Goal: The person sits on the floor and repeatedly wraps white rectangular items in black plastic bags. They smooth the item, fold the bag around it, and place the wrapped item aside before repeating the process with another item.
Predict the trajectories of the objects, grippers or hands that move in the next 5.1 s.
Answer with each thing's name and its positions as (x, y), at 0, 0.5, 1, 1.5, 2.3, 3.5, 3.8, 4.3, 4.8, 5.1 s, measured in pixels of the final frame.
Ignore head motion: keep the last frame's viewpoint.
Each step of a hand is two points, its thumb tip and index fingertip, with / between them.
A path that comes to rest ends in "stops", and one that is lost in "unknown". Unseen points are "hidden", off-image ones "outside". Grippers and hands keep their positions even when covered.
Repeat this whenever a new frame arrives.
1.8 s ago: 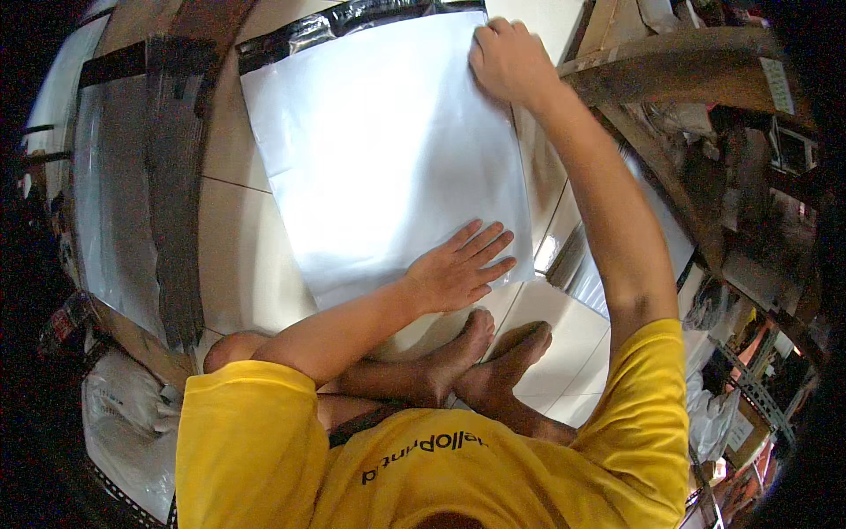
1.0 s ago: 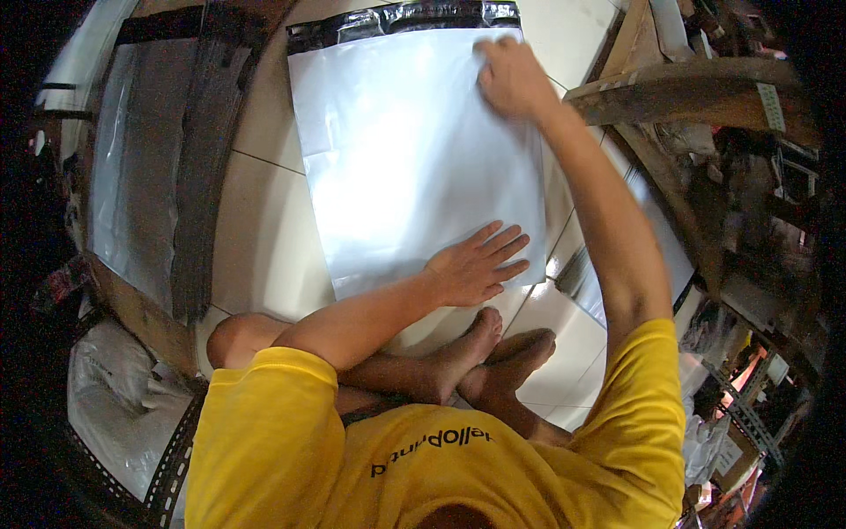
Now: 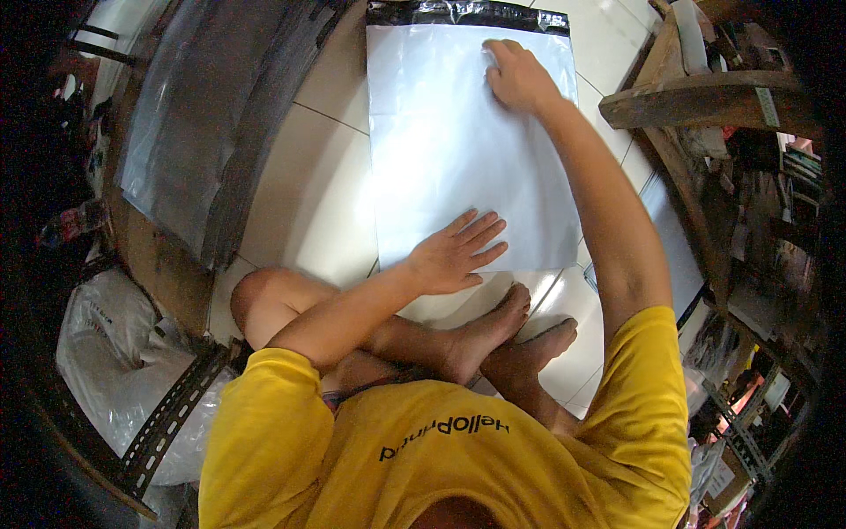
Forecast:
stack of white mailer bags with black strip: (473, 138) (473, 138) (473, 138) (473, 138) (473, 138) (469, 133) (472, 129) (483, 124) (494, 38) (508, 17)
left hand: (481, 282)/(502, 244) (483, 287)/(501, 253) (489, 291)/(506, 258) (485, 288)/(505, 252) (437, 295)/(454, 255) (397, 170)/(364, 161) (390, 146)/(367, 143) (383, 121)/(380, 114) outside outside
right hand: (494, 69)/(487, 47) (431, 119)/(425, 99) (419, 231)/(413, 218) (384, 55)/(396, 38) (396, 204)/(393, 187) (554, 157)/(571, 151) (554, 159)/(559, 139) (560, 167)/(570, 151) (564, 88)/(571, 79) (579, 65)/(581, 64)

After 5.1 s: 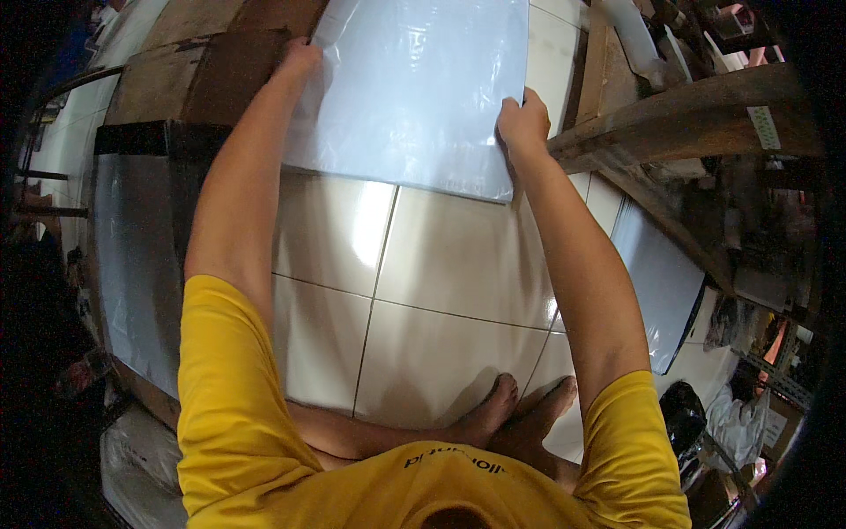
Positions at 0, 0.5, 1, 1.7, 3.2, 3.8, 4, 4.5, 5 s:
stack of white mailer bags with black strip: (650, 284) (650, 284) (650, 284) (650, 284) (620, 304) (606, 307) stops
left hand: (318, 52)/(315, 46) (291, 67)/(262, 55) (580, 356)/(593, 342) (577, 321)/(586, 308) (515, 334)/(535, 324) (490, 342)/(488, 327) (548, 366)/(574, 344) (511, 358)/(513, 346) (503, 369)/(510, 365)
right hand: (509, 100)/(511, 95) (467, 148)/(498, 119) (610, 342)/(612, 326) (608, 328)/(612, 320) (577, 352)/(575, 345) (571, 359)/(573, 356) (572, 361)/(575, 355) (615, 362)/(614, 350) (633, 368)/(632, 357)

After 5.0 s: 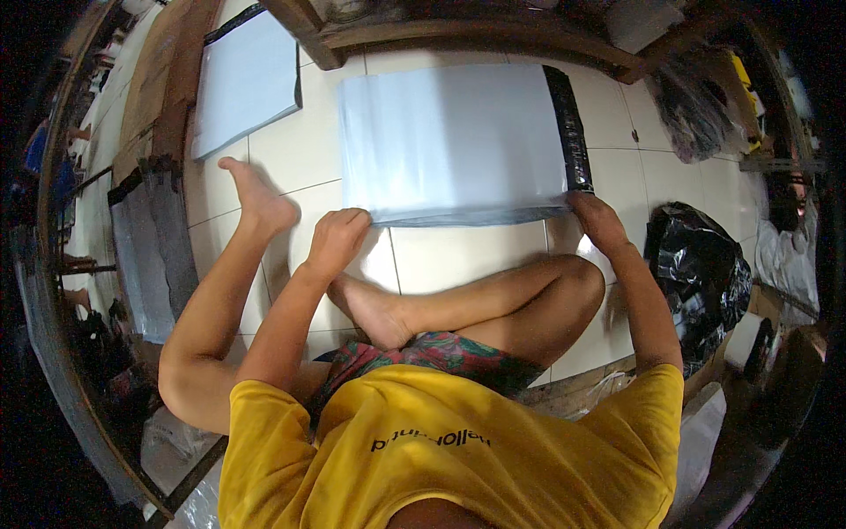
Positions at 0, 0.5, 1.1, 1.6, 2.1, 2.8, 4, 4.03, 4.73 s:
stack of white mailer bags with black strip: (460, 143) (458, 146) (457, 156) (456, 156) (455, 153) (460, 165) (457, 145) (462, 147) (501, 158)
left hand: (364, 226)/(365, 220) (356, 225)/(352, 217) (352, 199)/(345, 201) (323, 186)/(311, 181) (366, 204)/(357, 193) (390, 225)/(398, 198) (412, 170)/(410, 143) (418, 174)/(417, 152) (392, 314)/(362, 253)
right hand: (578, 210)/(570, 198) (580, 213)/(576, 207) (553, 217)/(535, 194) (548, 219)/(527, 190) (563, 204)/(562, 183) (545, 210)/(536, 186) (491, 175)/(501, 164) (490, 175)/(493, 172) (439, 204)/(459, 176)

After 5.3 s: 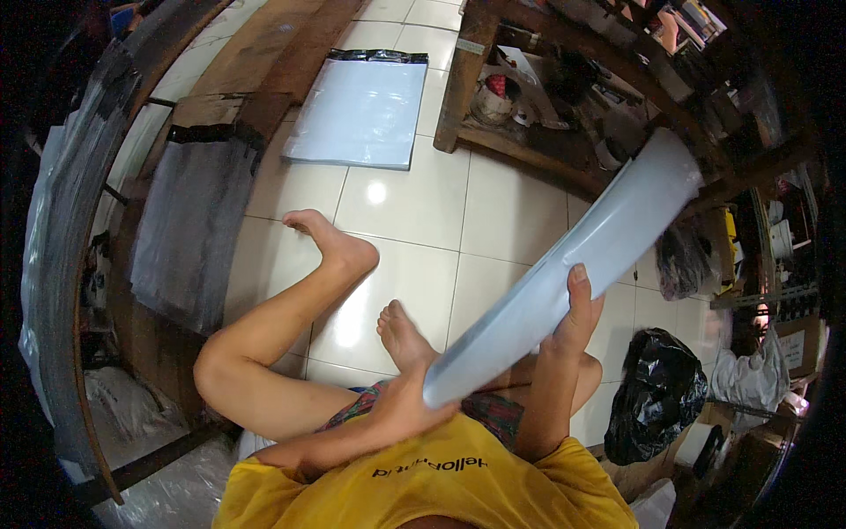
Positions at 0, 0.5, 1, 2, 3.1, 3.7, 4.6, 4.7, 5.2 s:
stack of white mailer bags with black strip: (571, 271) (575, 265) (561, 306) (616, 305) (621, 188) (548, 205) (571, 233) (564, 224) (586, 231)
left hand: (455, 403)/(440, 359) (495, 394)/(484, 342) (491, 413)/(486, 343) (510, 423)/(519, 373) (516, 324)/(505, 257) (515, 303)/(483, 236) (495, 308)/(484, 251) (496, 309)/(487, 257) (509, 307)/(489, 251)
right hand: (577, 270)/(579, 253) (586, 272)/(575, 236) (593, 297)/(577, 256) (636, 343)/(608, 258) (581, 241)/(593, 201) (516, 276)/(592, 209) (532, 278)/(552, 228) (558, 267)/(571, 215) (556, 267)/(587, 220)

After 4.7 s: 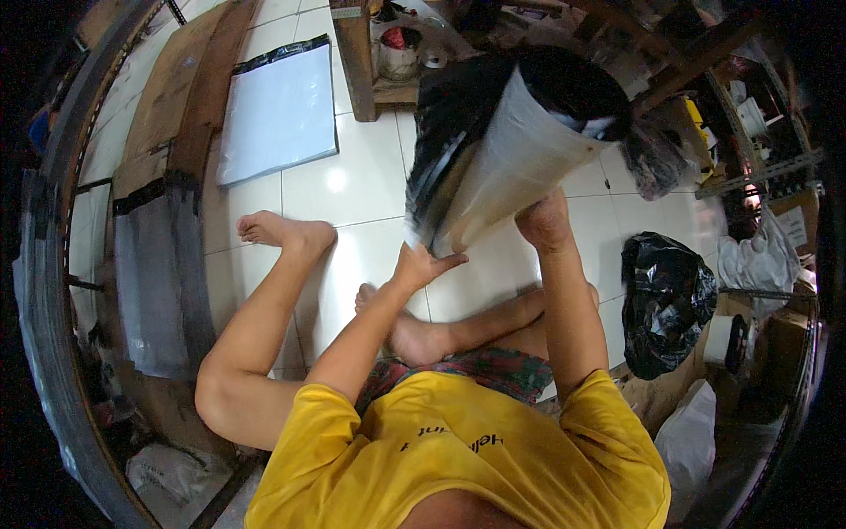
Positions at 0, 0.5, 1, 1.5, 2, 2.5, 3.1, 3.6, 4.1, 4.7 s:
stack of white mailer bags with black strip: (502, 156) (530, 155) (514, 156) (498, 153) (541, 155) (511, 163) (518, 144) (503, 146) (512, 153) (538, 160)
left hand: (465, 262)/(440, 212) (478, 255)/(439, 206) (464, 251)/(425, 187) (474, 249)/(430, 184) (479, 243)/(444, 185) (469, 238)/(437, 173) (474, 245)/(436, 170) (476, 251)/(444, 185) (477, 245)/(440, 179) (488, 238)/(442, 191)
right hand: (499, 205)/(503, 145) (500, 205)/(522, 144) (524, 19)/outside (457, 72)/(487, 14) (452, 36)/(507, 28) (475, 35)/(546, 15) (511, 21)/outside (485, 61)/(491, 5) (507, 76)/(521, 18) (517, 66)/(503, 12)

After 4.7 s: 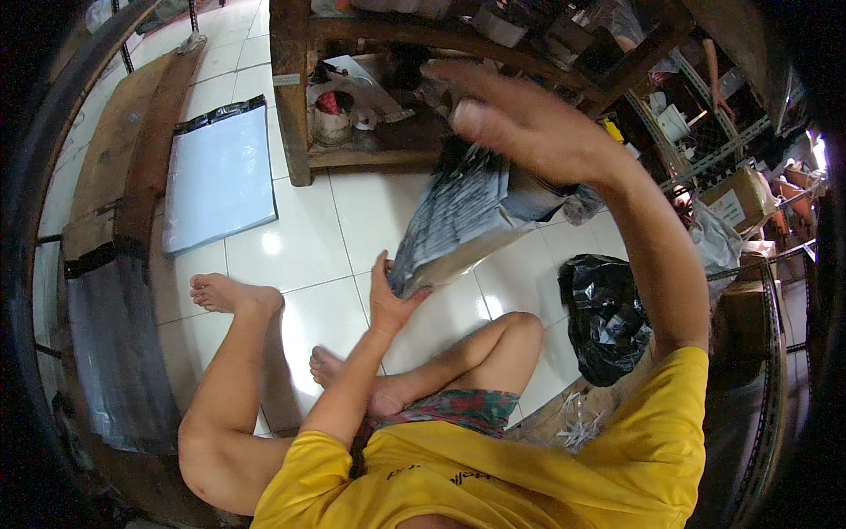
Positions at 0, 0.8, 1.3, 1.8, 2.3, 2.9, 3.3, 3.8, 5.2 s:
stack of white mailer bags with black strip: (469, 214) (475, 220) (457, 209) (461, 211) (473, 214) (458, 205) (464, 215) (444, 207) (492, 222)
left hand: (430, 290)/(381, 251) (433, 301)/(400, 252) (433, 300)/(400, 255) (426, 297)/(394, 235) (442, 297)/(408, 249) (428, 295)/(395, 241) (431, 297)/(399, 241) (423, 296)/(394, 239) (448, 294)/(408, 247)
right hand: (450, 142)/(435, 84) (462, 163)/(472, 83) (450, 144)/(457, 88) (478, 144)/(480, 91) (472, 158)/(480, 89) (478, 119)/(465, 58) (473, 109)/(465, 49) (472, 126)/(467, 59) (563, 185)/(565, 112)

